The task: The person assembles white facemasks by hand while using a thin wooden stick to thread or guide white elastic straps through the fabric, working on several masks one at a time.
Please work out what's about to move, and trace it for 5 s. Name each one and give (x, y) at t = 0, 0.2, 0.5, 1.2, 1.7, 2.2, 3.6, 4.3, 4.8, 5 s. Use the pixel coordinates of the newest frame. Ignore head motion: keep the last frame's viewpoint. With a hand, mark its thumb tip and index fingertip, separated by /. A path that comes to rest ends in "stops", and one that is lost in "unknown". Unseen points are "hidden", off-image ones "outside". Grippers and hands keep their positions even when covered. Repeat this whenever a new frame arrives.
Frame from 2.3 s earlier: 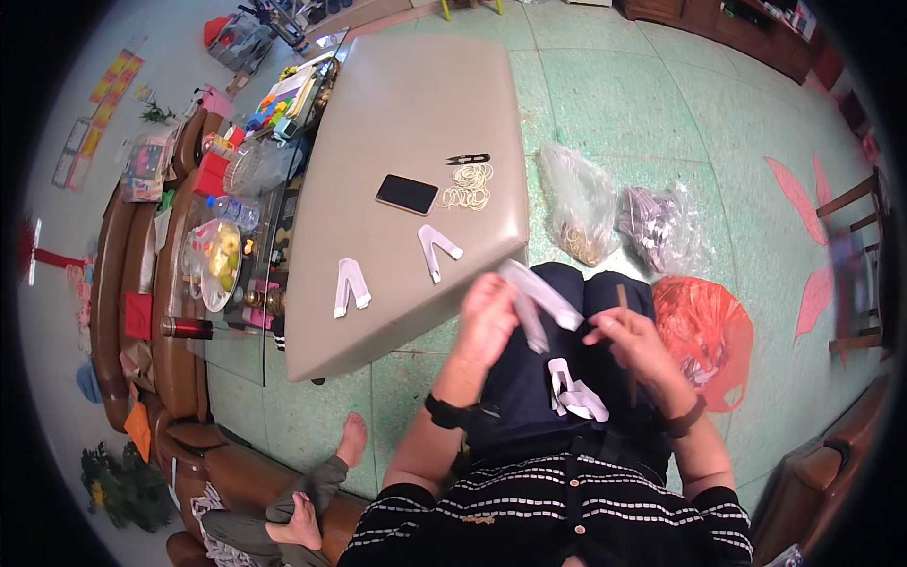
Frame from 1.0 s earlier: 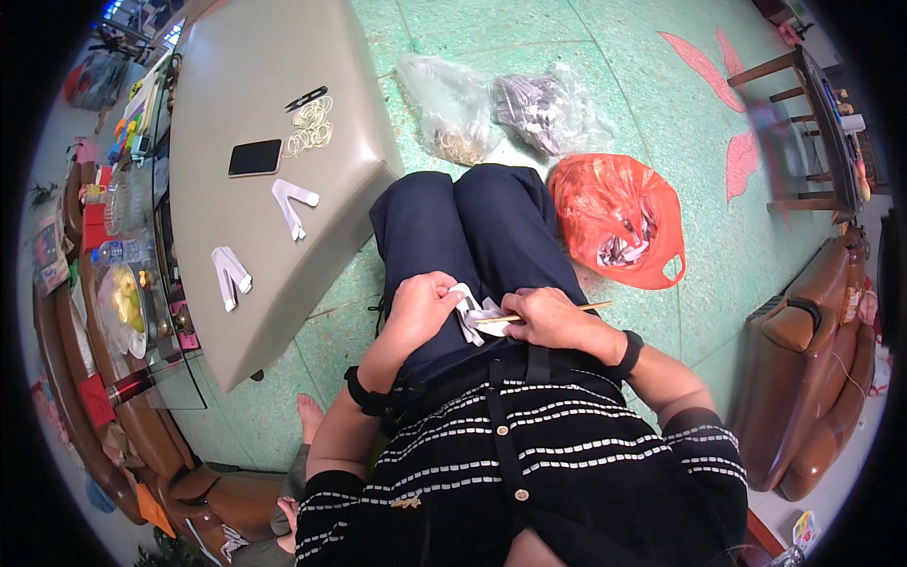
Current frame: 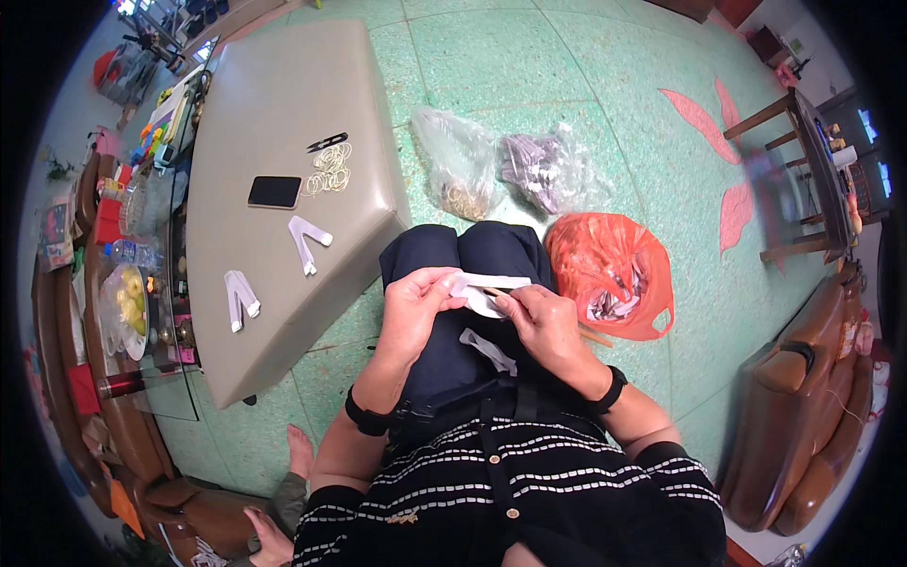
thin wooden stick: (541, 313) (540, 317) (539, 314) (538, 321) (523, 306) (522, 309) (512, 309) stops

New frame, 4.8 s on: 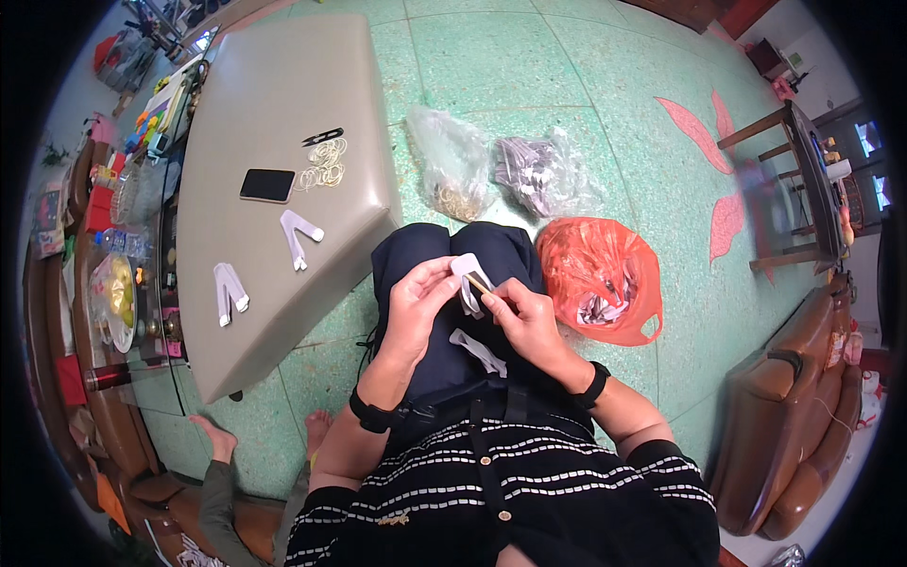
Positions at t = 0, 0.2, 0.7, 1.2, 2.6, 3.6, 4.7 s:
thin wooden stick: (507, 308) (506, 312) (508, 267) (499, 282) (516, 286) (520, 287) (516, 320)
white V-shaped fabric piece: (469, 276) (467, 283) (475, 295) (478, 322) (476, 312) (485, 321) (482, 326)
left hand: (454, 279)/(456, 255) (447, 268)/(455, 263) (457, 274)/(463, 272) (467, 294)/(465, 300) (454, 306)/(462, 288) (471, 313)/(471, 304) (472, 312)/(469, 298)
right hand: (488, 300)/(495, 301) (483, 303)/(491, 303) (487, 285)/(495, 271) (483, 295)/(491, 303) (498, 297)/(497, 296) (501, 297)/(498, 298) (498, 327)/(495, 316)

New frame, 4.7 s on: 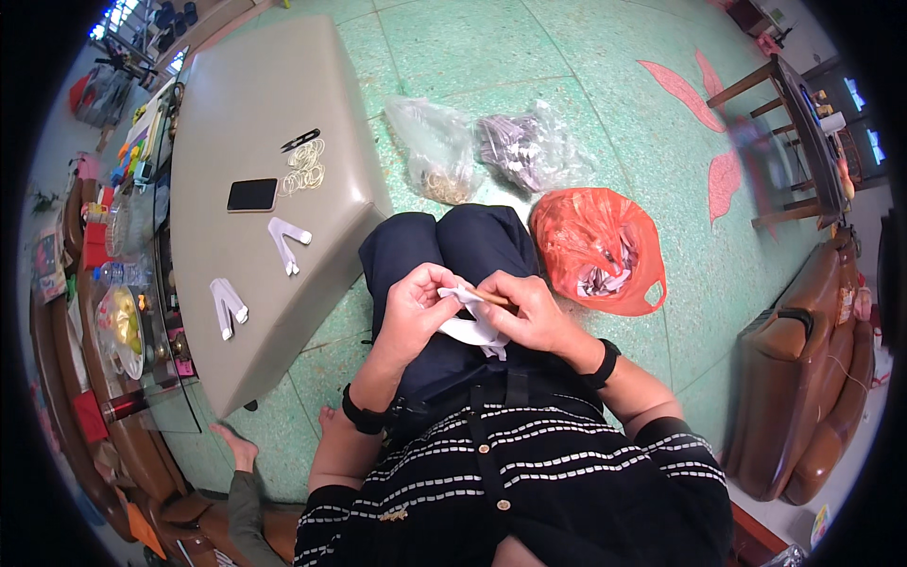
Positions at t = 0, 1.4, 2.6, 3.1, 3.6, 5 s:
thin wooden stick: (506, 302) (499, 285) (493, 289) (497, 287) (501, 285) (525, 324)
left hand: (460, 298)/(454, 285) (456, 298)/(461, 290) (454, 278)/(458, 276) (447, 278)/(451, 277) (443, 274)/(447, 270) (454, 317)/(457, 317)
right hand: (487, 311)/(484, 300) (474, 303)/(486, 307) (474, 287)/(472, 278) (478, 289)/(476, 278) (487, 286)/(485, 275) (496, 329)/(494, 309)

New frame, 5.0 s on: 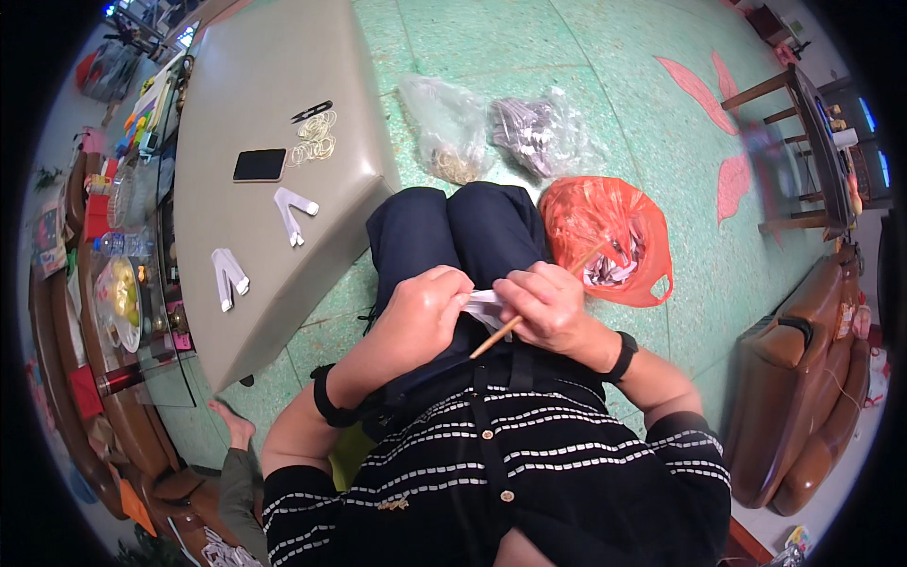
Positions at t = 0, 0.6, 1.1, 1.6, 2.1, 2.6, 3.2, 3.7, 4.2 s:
thin wooden stick: (536, 305) (536, 326) (539, 332) (541, 318) (558, 304) (558, 298) (553, 296) stops
white V-shaped fabric piece: (482, 303) (483, 317) (485, 322) (487, 319) (492, 303) (496, 293) stops
right hand: (505, 309)/(505, 287) (510, 321)/(506, 302) (514, 321)/(510, 305) (516, 313)/(513, 294) (516, 306)/(526, 288) (520, 296)/(534, 292) (516, 292)/(533, 292) (512, 290)/(525, 290) (514, 296)/(507, 282)

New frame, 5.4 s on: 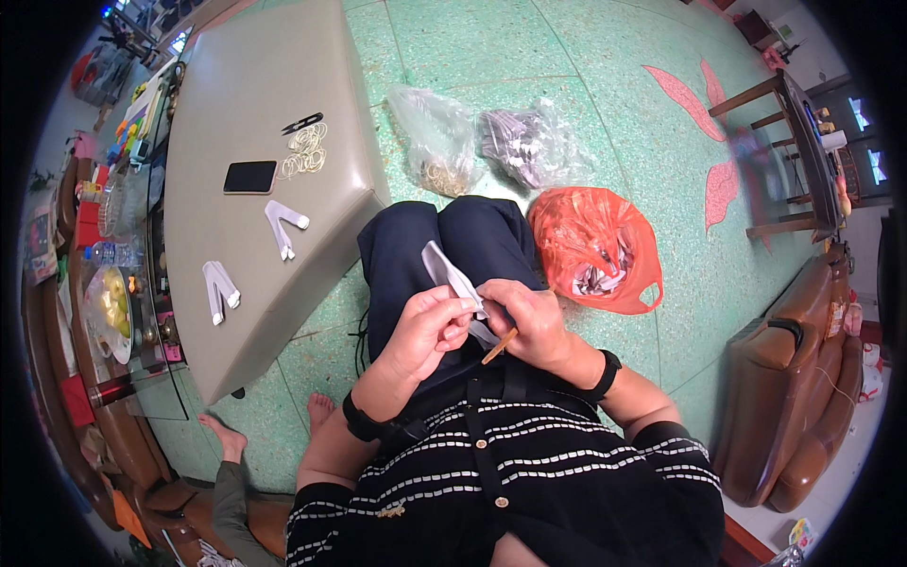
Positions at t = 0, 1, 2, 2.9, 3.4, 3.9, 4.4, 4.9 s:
thin wooden stick: (512, 335) (539, 301) (540, 325) (510, 329) (516, 317) (541, 297) stops
white V-shaped fabric piece: (453, 279) (466, 291) (478, 306) (477, 321) (484, 306) (487, 301) (485, 302) (481, 308)
left hand: (466, 300)/(469, 309) (432, 290)/(436, 279) (455, 300)/(456, 296) (462, 305)/(464, 303) (466, 306)/(466, 301) (453, 299)/(461, 294) (462, 299)/(467, 287) (466, 298)/(471, 291)
right hand: (494, 309)/(488, 293) (497, 294)/(503, 290) (498, 308)/(503, 286) (492, 315)/(494, 298) (503, 301)/(505, 279) (506, 307)/(515, 291) (509, 301)/(517, 298) (504, 300)/(518, 303)

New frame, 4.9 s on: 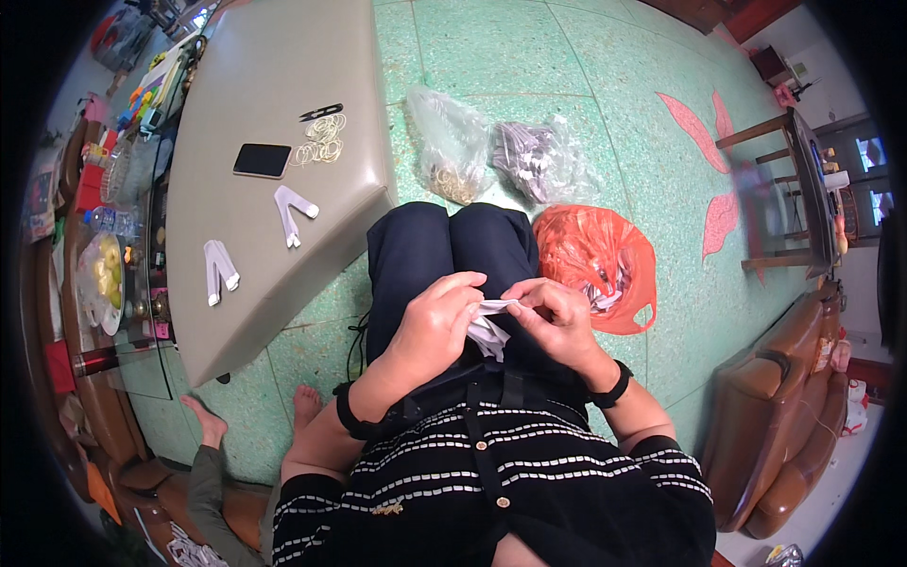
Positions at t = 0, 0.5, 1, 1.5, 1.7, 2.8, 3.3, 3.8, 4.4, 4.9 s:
thin wooden stick: (547, 313) (554, 311) (548, 291) (535, 328) (531, 329) (528, 304) (537, 290) (556, 258) (540, 302) (530, 257)
white V-shaped fabric piece: (490, 313) (494, 310) (490, 313) (489, 332) (475, 332) (491, 302) (497, 293) (498, 259) (485, 266) (489, 276)
left hand: (477, 302)/(482, 295) (483, 304)/(485, 300) (484, 305)/(486, 302) (494, 324)/(492, 321) (490, 323)/(486, 318) (482, 268)/(481, 265) (490, 302)/(490, 307) (484, 259)/(491, 250) (478, 271)/(484, 265) (481, 278)/(476, 261)
right hand: (513, 308)/(526, 312) (511, 306)/(519, 314) (506, 305)/(512, 308) (510, 330)/(514, 327) (511, 331)/(516, 326) (513, 306)/(517, 309) (512, 288)/(516, 298) (511, 272)/(512, 264) (521, 287)/(499, 270) (496, 279)/(503, 281)

